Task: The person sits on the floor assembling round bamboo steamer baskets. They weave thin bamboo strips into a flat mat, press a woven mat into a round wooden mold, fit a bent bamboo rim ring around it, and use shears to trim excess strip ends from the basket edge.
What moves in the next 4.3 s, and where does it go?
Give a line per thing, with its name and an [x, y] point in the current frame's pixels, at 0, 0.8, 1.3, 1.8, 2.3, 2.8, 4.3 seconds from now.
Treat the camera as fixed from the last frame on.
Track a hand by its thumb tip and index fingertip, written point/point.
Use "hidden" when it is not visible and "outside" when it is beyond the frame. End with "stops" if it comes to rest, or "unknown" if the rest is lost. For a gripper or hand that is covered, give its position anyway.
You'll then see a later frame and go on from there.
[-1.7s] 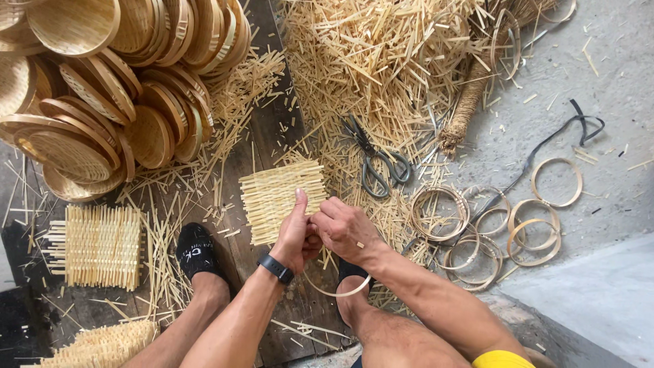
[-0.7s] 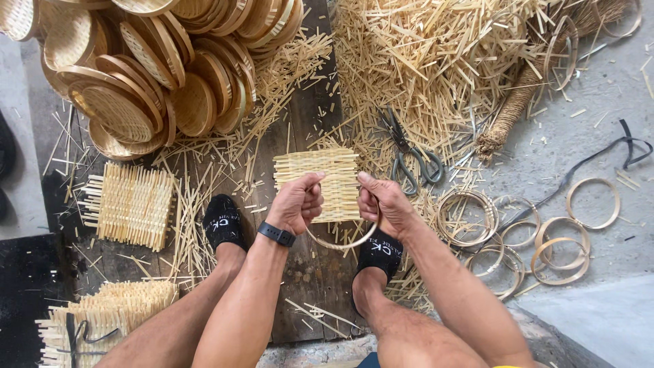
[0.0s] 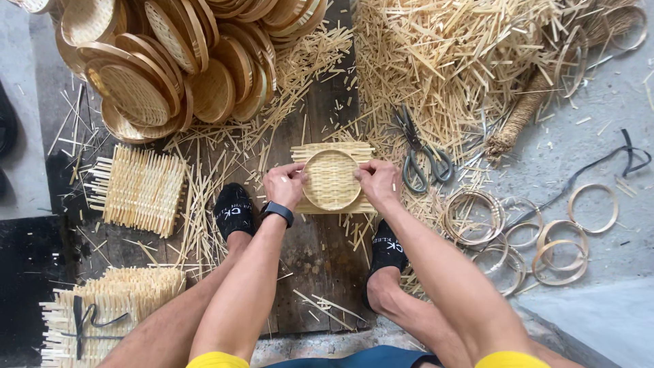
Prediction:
woven bamboo mat: [332, 179] [332, 179] [332, 179] [339, 182] [335, 178] [333, 182] [340, 167]
metal shears: [419, 150] [419, 150] [419, 150] [419, 150] [419, 150] [419, 150] [388, 198]
left hand: [303, 174]/[300, 163] [304, 173]/[298, 168] [306, 172]/[300, 167] [340, 155]/[341, 156] [342, 155]/[335, 161] [340, 160]/[335, 146] [346, 198]/[330, 169]
right hand: [357, 172]/[360, 168] [358, 170]/[361, 166] [359, 169]/[362, 163] [335, 213]/[334, 229] [356, 171]/[360, 177] [438, 126]/[443, 134] [375, 214]/[383, 227]

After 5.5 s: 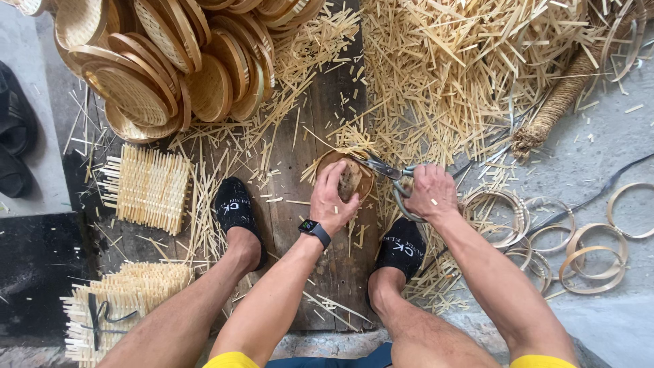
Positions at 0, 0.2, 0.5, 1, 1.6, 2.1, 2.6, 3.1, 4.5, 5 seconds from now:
bamboo rim ring: [343, 177] [341, 177] [342, 178] [341, 177] [341, 177] [342, 176] [342, 182] [352, 197] [363, 192] [361, 182]
woven bamboo mat: [343, 172] [341, 172] [342, 173] [341, 173] [341, 172] hidden hidden hidden [363, 190] [318, 135]
round wooden mold: [345, 179] [343, 178] [345, 180] [341, 179] [343, 178] [344, 176] [345, 183] [351, 200] [367, 204] [364, 199]
metal shears: [394, 178] [402, 180] [404, 175] [399, 172] [395, 170] [409, 168] [420, 164] [433, 160] stops
left hand: [353, 195]/[340, 161] [349, 196]/[342, 163] [341, 198]/[351, 169] [355, 199]/[355, 176] [348, 193]/[338, 157] [333, 194]/[343, 161] [333, 197]/[352, 166] [339, 178]/[337, 166] [340, 208]/[341, 192] [357, 178]/[360, 177]
right hand: [413, 187]/[426, 181] [410, 185]/[428, 178] [415, 179]/[428, 173] [409, 182]/[426, 168] [414, 176]/[425, 169] [419, 178]/[436, 174] [427, 179]/[446, 172] [374, 189]/[376, 186] [372, 210]/[377, 208] [353, 214]/[368, 202]

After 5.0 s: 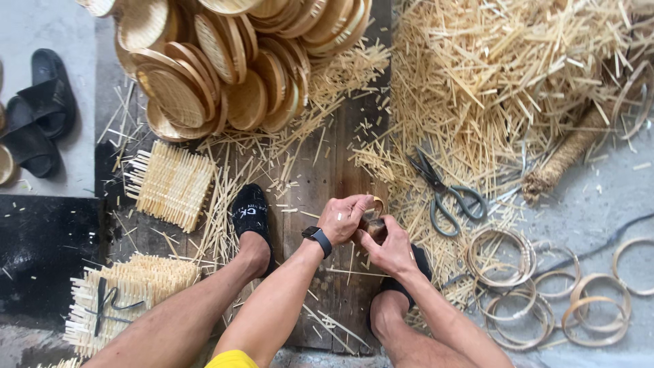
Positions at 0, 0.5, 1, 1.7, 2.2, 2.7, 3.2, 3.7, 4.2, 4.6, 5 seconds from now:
bamboo rim ring: [372, 204] [297, 91] hidden hidden hidden hidden hidden hidden hidden hidden hidden
woven bamboo mat: [336, 154] [297, 91] hidden hidden hidden hidden hidden hidden hidden hidden hidden
round wooden mold: [372, 222] [413, 221] [380, 222] [368, 207] [365, 205] hidden hidden hidden hidden hidden hidden
woven bamboo mat: [174, 185] [174, 185] [174, 185] [173, 179] [147, 134] [359, 206] [354, 210] [359, 208] stops
bamboo rim ring: hidden hidden hidden hidden hidden hidden hidden hidden [586, 148] [472, 182] [421, 213]
left hand: [369, 200]/[371, 200] [253, 55]/[272, 70] [357, 175]/[350, 190] [218, 197]/[188, 186] [150, 154]/[147, 148] [351, 240]/[347, 209] [320, 211]/[308, 198] [278, 177]/[260, 164] [351, 191]/[346, 173] [426, 189]/[439, 181] [405, 193]/[415, 195]
right hand: [360, 235]/[376, 226] [432, 227]/[424, 214] [400, 232]/[387, 212] [378, 212]/[379, 211] [406, 202]/[408, 199] [380, 212]/[384, 205] [409, 191]/[415, 191] [505, 132]/[497, 116] [587, 184]/[631, 169] [475, 227]/[494, 205] [431, 210]/[439, 192]

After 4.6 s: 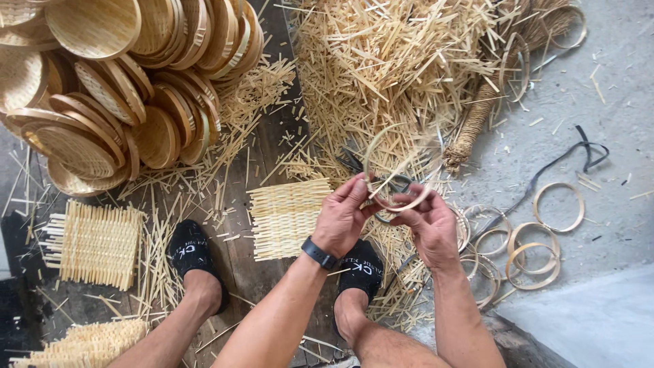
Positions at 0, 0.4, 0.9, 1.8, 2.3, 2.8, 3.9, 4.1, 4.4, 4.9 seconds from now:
bamboo rim ring: [399, 168] [360, 207] [350, 255] [306, 196] [320, 231] [321, 221] [309, 205] [315, 206] stops
left hand: [359, 184]/[371, 173] [341, 192]/[353, 192] [324, 181]/[341, 210] [263, 189]/[278, 188] [301, 192]/[291, 213] [284, 185]/[293, 188] [283, 201]/[275, 197] [288, 203]/[281, 198] [291, 201]/[285, 197] [294, 204]/[287, 200]
right hand: [410, 208]/[423, 184] [367, 203]/[369, 184] [339, 221]/[335, 209] [367, 186]/[345, 197] [342, 188]/[361, 213] [349, 209]/[344, 204] [334, 196]/[337, 189] [336, 196]/[340, 190] stops

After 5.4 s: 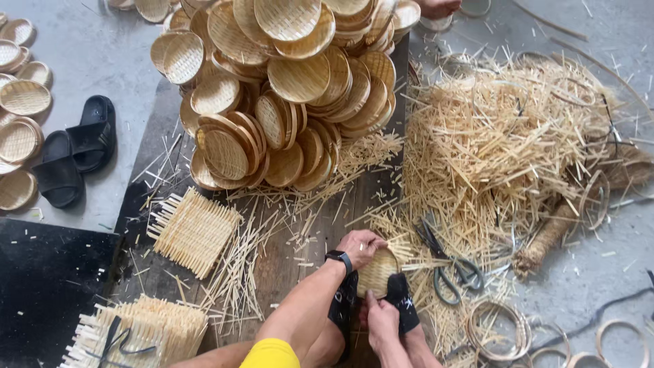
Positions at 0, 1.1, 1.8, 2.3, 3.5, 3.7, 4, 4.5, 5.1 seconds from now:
metal shears: [447, 263] [447, 263] [441, 259] [438, 285] [415, 271] [413, 268] [416, 271] [406, 265] [408, 262]
woven bamboo mat: [380, 268] [370, 258] [370, 252] [371, 249] [374, 244] [375, 246] [372, 251] [373, 259] [369, 251]
bamboo rim ring: [376, 271] [368, 252] [363, 257] [360, 255] [364, 252] [365, 255] [363, 258] [364, 266] [360, 256]
left hand: [379, 240]/[384, 240] [383, 245]/[380, 227] [382, 277]/[370, 234] [367, 275]/[377, 242] [378, 277]/[372, 251] [377, 276]/[374, 249] [370, 280]/[371, 245] [356, 282]/[381, 260] [366, 284]/[368, 244]
right hand: [369, 287]/[363, 298] [487, 231]/[491, 235] [437, 282]/[452, 266] [429, 304]/[427, 298] [427, 284]/[435, 281] [418, 283]/[434, 277] [418, 285]/[438, 279] [421, 280]/[433, 272] [427, 272]/[432, 267]

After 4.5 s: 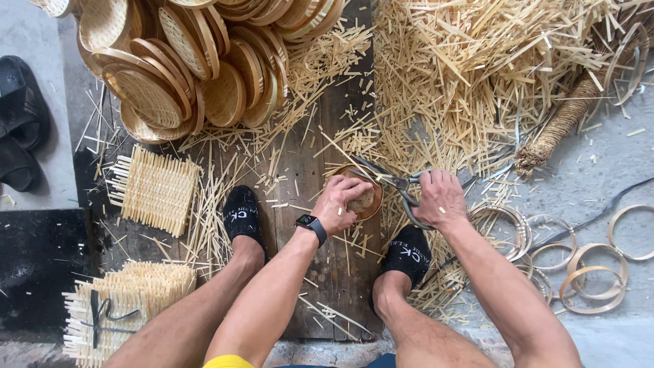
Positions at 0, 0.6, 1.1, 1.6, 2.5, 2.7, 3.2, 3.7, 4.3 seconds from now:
round wooden mold: [357, 194] [349, 186] [346, 184] [347, 186] [347, 187] [346, 187] [349, 190] [351, 192] [376, 201]
metal shears: [399, 185] [401, 181] [403, 182] [405, 183] [402, 178] [398, 181] [408, 192] [435, 178] [445, 168]
bamboo rim ring: [354, 193] [347, 185] [346, 184] [345, 187] [346, 187] [345, 187] [350, 190] [351, 191] [374, 202]
left hand: [348, 210]/[370, 184] [357, 211]/[353, 170] [355, 199]/[329, 168] [345, 202]/[343, 172] [349, 211]/[362, 181] [341, 213]/[362, 188] [362, 204]/[337, 179] [350, 185]/[327, 170] [365, 172]/[363, 172]
right hand: [418, 197]/[430, 186] [424, 187]/[430, 181] [419, 191]/[429, 182] [418, 194]/[430, 183] [417, 190]/[429, 181] [418, 187]/[427, 183] [410, 207]/[433, 196] [436, 197]/[456, 189] [394, 188]/[394, 190]

